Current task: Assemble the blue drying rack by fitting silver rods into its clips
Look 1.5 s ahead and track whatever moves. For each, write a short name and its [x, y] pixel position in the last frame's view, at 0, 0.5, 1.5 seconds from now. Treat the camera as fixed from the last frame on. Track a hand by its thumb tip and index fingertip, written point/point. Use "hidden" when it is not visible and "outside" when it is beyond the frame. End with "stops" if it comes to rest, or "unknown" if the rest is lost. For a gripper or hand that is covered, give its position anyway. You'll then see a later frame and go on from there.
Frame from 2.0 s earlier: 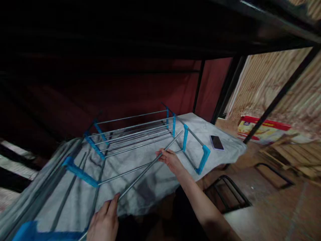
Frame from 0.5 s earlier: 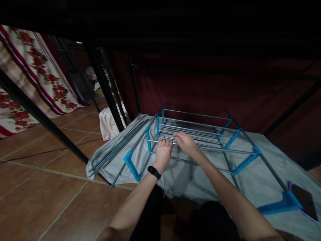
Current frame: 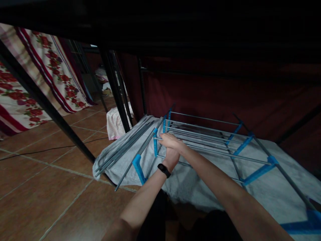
left hand: [178, 146]/[181, 142] [176, 164]/[183, 159] [159, 133]/[158, 134]

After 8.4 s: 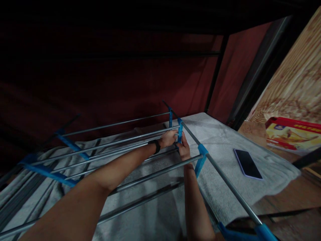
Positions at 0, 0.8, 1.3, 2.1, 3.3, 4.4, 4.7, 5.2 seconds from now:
blue and silver drying rack: [135, 157] [124, 164] [119, 191] stops
left hand: [177, 138]/[179, 136] [158, 152]/[162, 143] outside unknown
right hand: [178, 144]/[182, 132] [178, 144]/[182, 134] [168, 190]/[167, 175] outside/[153, 227] outside [173, 191]/[170, 190] [169, 210]/[166, 208] outside

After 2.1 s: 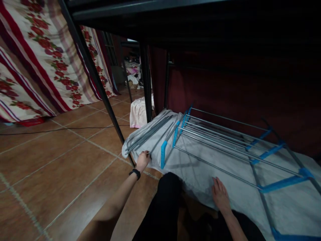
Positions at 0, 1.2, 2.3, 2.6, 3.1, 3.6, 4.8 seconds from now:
blue and silver drying rack: [221, 147] [221, 147] [221, 147] [221, 147] [221, 147] [221, 147] [216, 142]
silver metal rod: hidden [216, 189] [215, 163] [220, 161] [222, 159] [218, 155] [218, 151]
right hand: [214, 190]/[213, 180] [243, 187]/[241, 184] [256, 171]/[254, 169] [249, 175]/[246, 174] [202, 146]/[196, 145] [184, 146]/[182, 143] [178, 136]/[178, 138]

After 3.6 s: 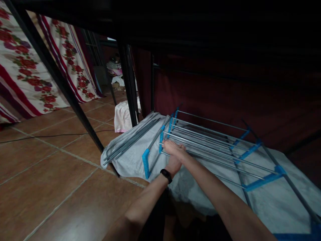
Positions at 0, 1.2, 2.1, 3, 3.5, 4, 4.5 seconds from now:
blue and silver drying rack: [208, 149] [199, 144] stops
left hand: [182, 155]/[187, 152] [160, 139]/[161, 137] [162, 138]/[162, 137] unknown
right hand: [169, 151]/[168, 148] [162, 140]/[163, 142] [161, 137]/[163, 142] [160, 137]/[163, 140] [162, 140]/[161, 140] [164, 139]/[164, 140] [166, 141]/[166, 142]

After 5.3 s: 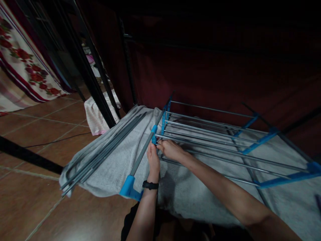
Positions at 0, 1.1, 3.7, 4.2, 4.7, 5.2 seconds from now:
silver metal rod: [216, 158] [227, 157] [219, 153] stops
left hand: [153, 144]/[157, 141] [159, 138]/[156, 131] [152, 142]/[158, 140] unknown
right hand: [157, 147]/[157, 148] [191, 146]/[186, 146] [278, 179]/[287, 174] unknown

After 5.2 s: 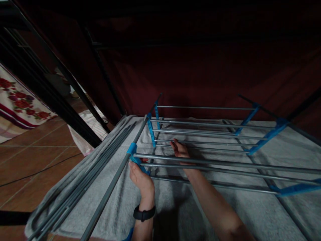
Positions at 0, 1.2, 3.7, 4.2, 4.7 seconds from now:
blue and silver drying rack: [211, 153] [211, 154] [199, 147] [208, 150] [199, 146]
left hand: [131, 164]/[144, 161] [142, 161]/[143, 159] unknown
right hand: [174, 140]/[177, 142] [160, 141]/[160, 139] [320, 184]/[313, 173] [317, 183]/[310, 174] outside

